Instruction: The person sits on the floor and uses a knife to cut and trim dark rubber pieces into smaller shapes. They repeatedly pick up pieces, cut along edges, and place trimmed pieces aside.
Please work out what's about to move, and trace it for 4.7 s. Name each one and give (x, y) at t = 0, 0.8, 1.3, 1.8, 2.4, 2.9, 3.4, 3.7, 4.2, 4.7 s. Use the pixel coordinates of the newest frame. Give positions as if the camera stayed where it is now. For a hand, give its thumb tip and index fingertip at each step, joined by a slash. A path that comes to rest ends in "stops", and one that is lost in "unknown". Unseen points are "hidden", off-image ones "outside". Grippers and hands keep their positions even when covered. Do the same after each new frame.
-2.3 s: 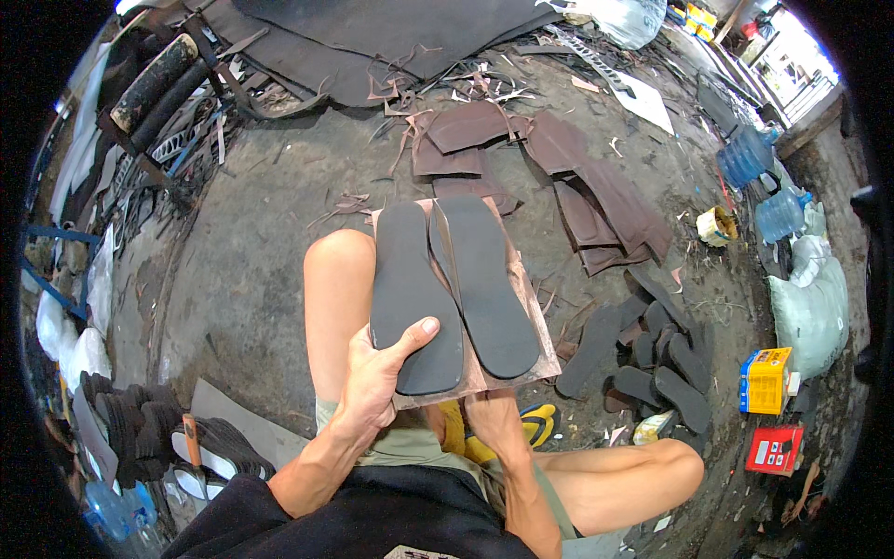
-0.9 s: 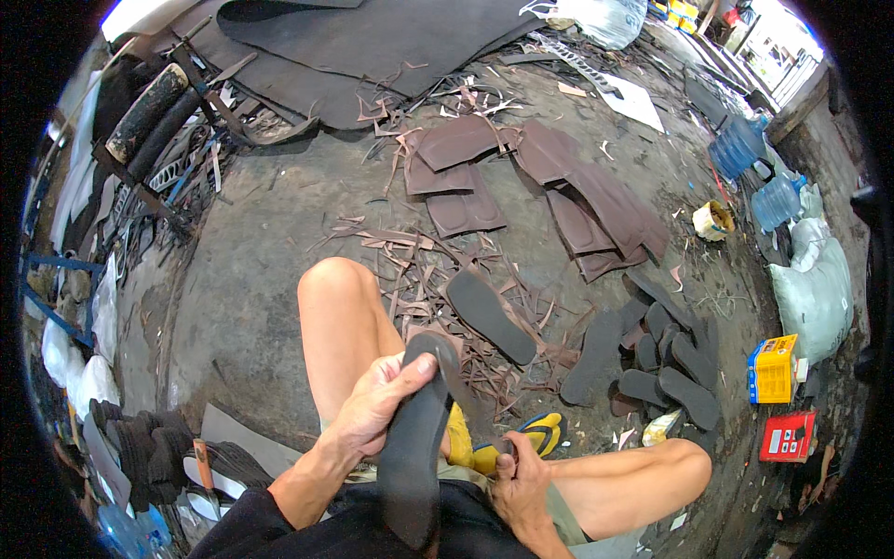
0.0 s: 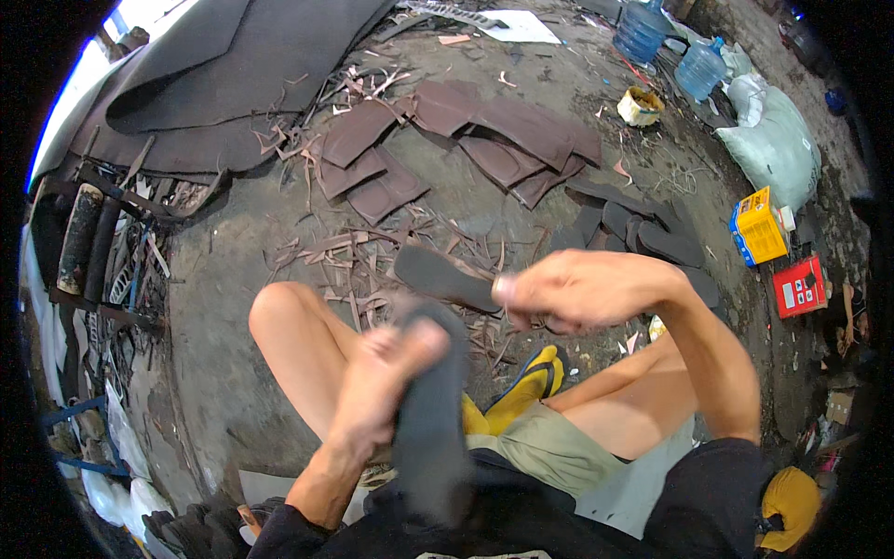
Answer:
long knife with dark red handle: (468, 286) (447, 343) (403, 329) (438, 242) (464, 326) (455, 354) (472, 287) (444, 368) (396, 258) (625, 301)
dark rubber sole with brown backing: (430, 412) (347, 282) (347, 301) (399, 342) (433, 391) (398, 415) (297, 299) (332, 294) (361, 317) (655, 239)
left hand: (416, 337)/(424, 338) (372, 287)/(392, 294) (379, 335)/(395, 343) (444, 398)/(444, 385) (418, 329)/(418, 325) (435, 405)/(424, 378) (341, 304)/(317, 294) (353, 308)/(367, 313) (394, 350)/(393, 347) (476, 283)/(462, 305)
right hand: (508, 276)/(545, 327) (482, 386)/(492, 375) (465, 372)/(479, 385) (437, 308)/(419, 324) (487, 369)/(488, 373) (493, 390)/(500, 401) (506, 349)/(493, 378) (481, 401)/(489, 400) (419, 337)/(425, 348) (596, 309)/(581, 307)

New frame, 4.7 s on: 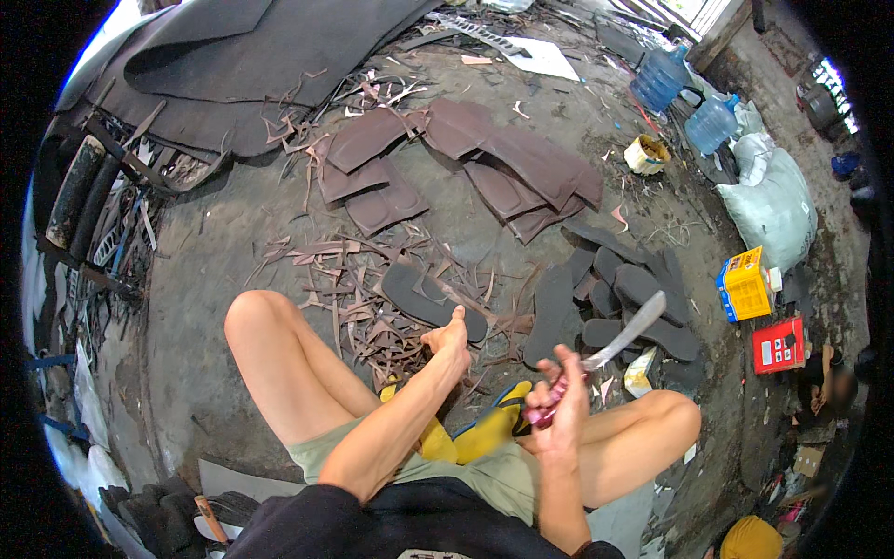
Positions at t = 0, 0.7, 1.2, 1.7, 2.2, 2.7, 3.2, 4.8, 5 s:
long knife with dark red handle: (608, 349) (454, 359) (433, 376) (415, 318) (400, 349) (380, 352) (361, 338) (440, 351) (424, 339)
dark rubber sole with brown backing: (433, 302) (377, 282) (332, 302) (336, 300) (328, 320) (323, 325) (331, 331) (387, 422) (390, 426)
left hand: (460, 310)/(443, 329) (389, 281)/(390, 280) (347, 292)/(345, 288) (355, 292)/(357, 289) (345, 323)/(348, 313) (335, 332)/(345, 325) (345, 343)/(350, 333) (390, 329)/(391, 327) (395, 344)/(393, 335)
right hand: (578, 354)/(564, 350) (489, 391)/(484, 391) (463, 427)/(474, 415) (452, 397)/(461, 391) (442, 408)/(457, 405) (425, 410)/(447, 418) (413, 397)/(435, 404) (451, 389)/(455, 390) (438, 370)/(440, 369)

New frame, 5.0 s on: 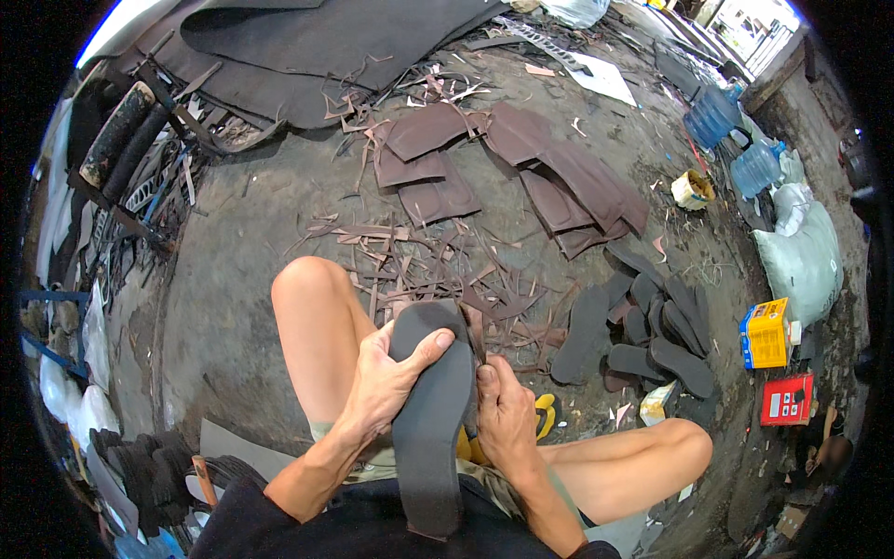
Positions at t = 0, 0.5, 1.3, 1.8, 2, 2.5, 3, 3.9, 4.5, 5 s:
long knife with dark red handle: (472, 335) (469, 382) (550, 322) (455, 373) (426, 318) (440, 223) (445, 384) (474, 401) (715, 331) (589, 193)
dark rubber sole with brown backing: (430, 416) (387, 400) (360, 264) (384, 305) (384, 317) (410, 363) (411, 434) (436, 477) (622, 348) (625, 363)
left hand: (448, 336)/(443, 328) (429, 382)/(420, 357) (398, 291)/(379, 275) (410, 321)/(413, 324) (414, 358)/(406, 348) (424, 432)/(422, 405) (398, 358)/(422, 385) (493, 471)/(503, 459) (418, 275)/(426, 270) (462, 297)/(461, 299)
right hand: (483, 368)/(481, 368) (512, 398)/(507, 414) (560, 375)/(525, 403) (491, 426)/(491, 431) (460, 375)/(465, 385) (448, 276)/(429, 309) (486, 433)/(490, 424) (539, 420)/(545, 426) (701, 338)/(699, 334) (606, 235)/(626, 221)

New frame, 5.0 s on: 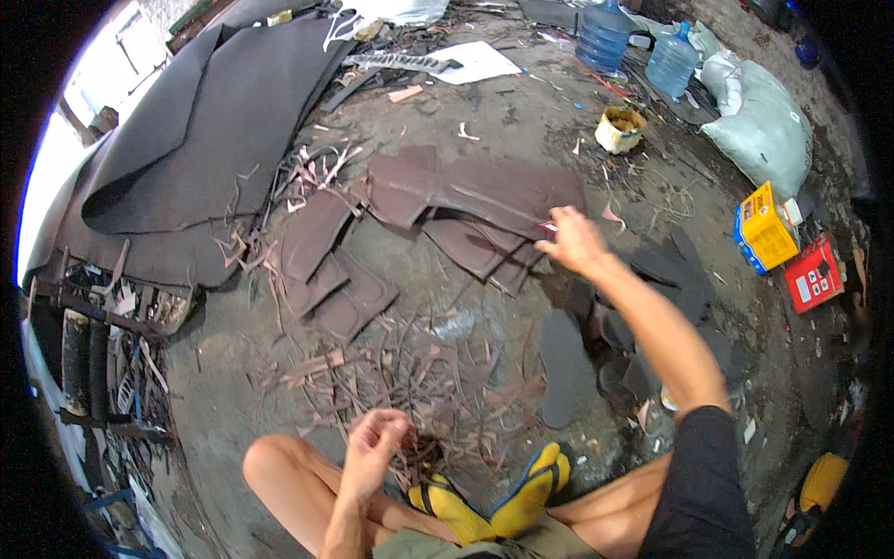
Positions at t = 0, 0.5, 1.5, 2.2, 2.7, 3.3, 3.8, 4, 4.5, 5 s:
long knife with dark red handle: (503, 211) (396, 289) (449, 498) (406, 487) (370, 466) (353, 441) (350, 406) (345, 410) (329, 388) (366, 425)
dark rubber sole with brown backing: hidden (482, 356) (321, 467) (315, 474) (337, 483) (340, 488) (343, 478) (338, 482) (357, 513) (374, 551)
dark rubber sole with brown backing: hidden (520, 375) (371, 398) (367, 394) (397, 408) (403, 413) (408, 400) (400, 402) (443, 417) (484, 402)
left hand: (401, 423)/(405, 420) (377, 422)/(374, 411) (329, 475)/(331, 457) (318, 479)/(327, 460) (335, 490)/(345, 469) (348, 500)/(349, 476) (354, 492)/(355, 468) (346, 497)/(347, 468) (359, 537)/(362, 502) (367, 532)/(369, 513)
right hand: (542, 248)/(558, 218) (453, 303)/(464, 288) (482, 545)/(493, 546) (456, 536)/(479, 531) (427, 520)/(456, 522) (413, 516)/(402, 490) (391, 486)/(388, 457) (390, 477)/(387, 447) (374, 449)/(378, 422) (401, 511)/(409, 505)

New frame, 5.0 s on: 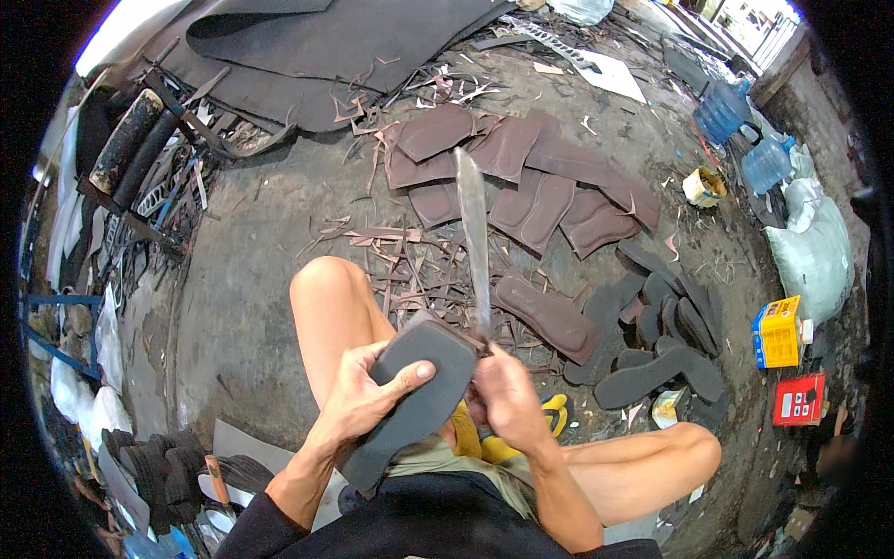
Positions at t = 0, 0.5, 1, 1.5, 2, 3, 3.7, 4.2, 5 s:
long knife with dark red handle: (478, 266) (487, 394) (497, 384) (459, 363) (501, 325) (423, 320) (463, 347) (474, 397) (547, 299)
dark rubber sole with brown backing: (412, 398) (407, 410) (400, 398) (421, 459) (399, 254) (390, 314) (426, 419) (430, 441) (415, 255)
left hand: (427, 367)/(423, 358) (438, 399)/(429, 384) (429, 391)/(422, 371) (475, 473)/(478, 436) (407, 309)/(404, 292) (399, 368)/(398, 363) (377, 357)/(401, 360) (434, 383)/(451, 393) (427, 311)/(422, 301)
right hand: (469, 359)/(463, 366) (528, 429)/(534, 437) (534, 423)/(537, 435) (503, 408)/(505, 429) (531, 385)/(516, 403) (459, 365)/(464, 379) (440, 434)/(442, 418) (509, 436)/(522, 425) (570, 350)/(541, 383)

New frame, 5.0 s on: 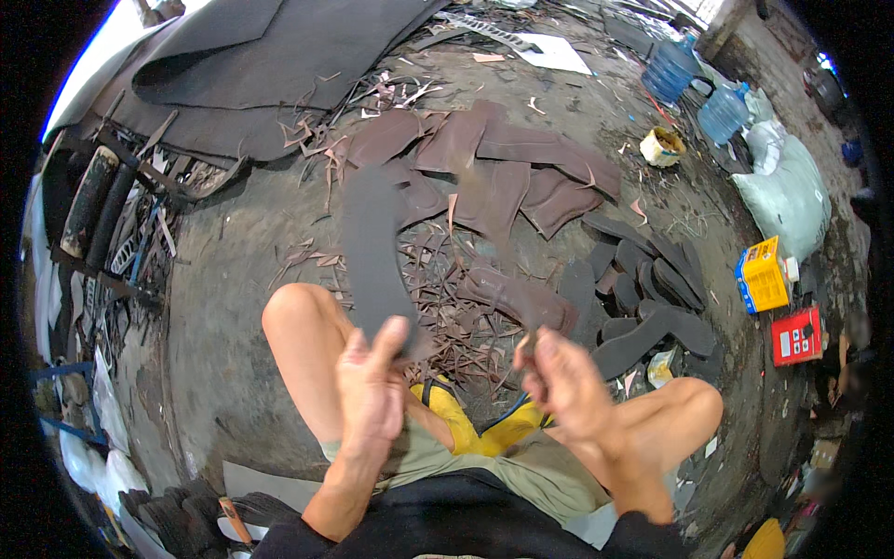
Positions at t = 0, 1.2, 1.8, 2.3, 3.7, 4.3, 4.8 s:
long knife with dark red handle: (510, 286) (671, 359) (588, 311) (467, 373) (494, 364) (488, 359) (556, 296)
dark rubber sole with brown backing: (377, 266) (661, 293) (629, 342) stops
dark rubber sole with brown backing: (520, 299) (520, 299) (473, 197) (413, 301) (453, 362) (404, 383) (393, 349)
left hand: (394, 319)/(388, 310) (507, 321)/(504, 282) (465, 223)/(461, 230) (403, 295)/(413, 307) (436, 271)/(448, 286) (446, 346)/(434, 340) (364, 327)/(365, 325)
right hand: (541, 333)/(521, 370) (651, 348)/(636, 348) (550, 360)/(531, 361) (510, 407)/(508, 413) (525, 385)/(515, 385) (529, 389)/(525, 400) (569, 350)/(540, 384)

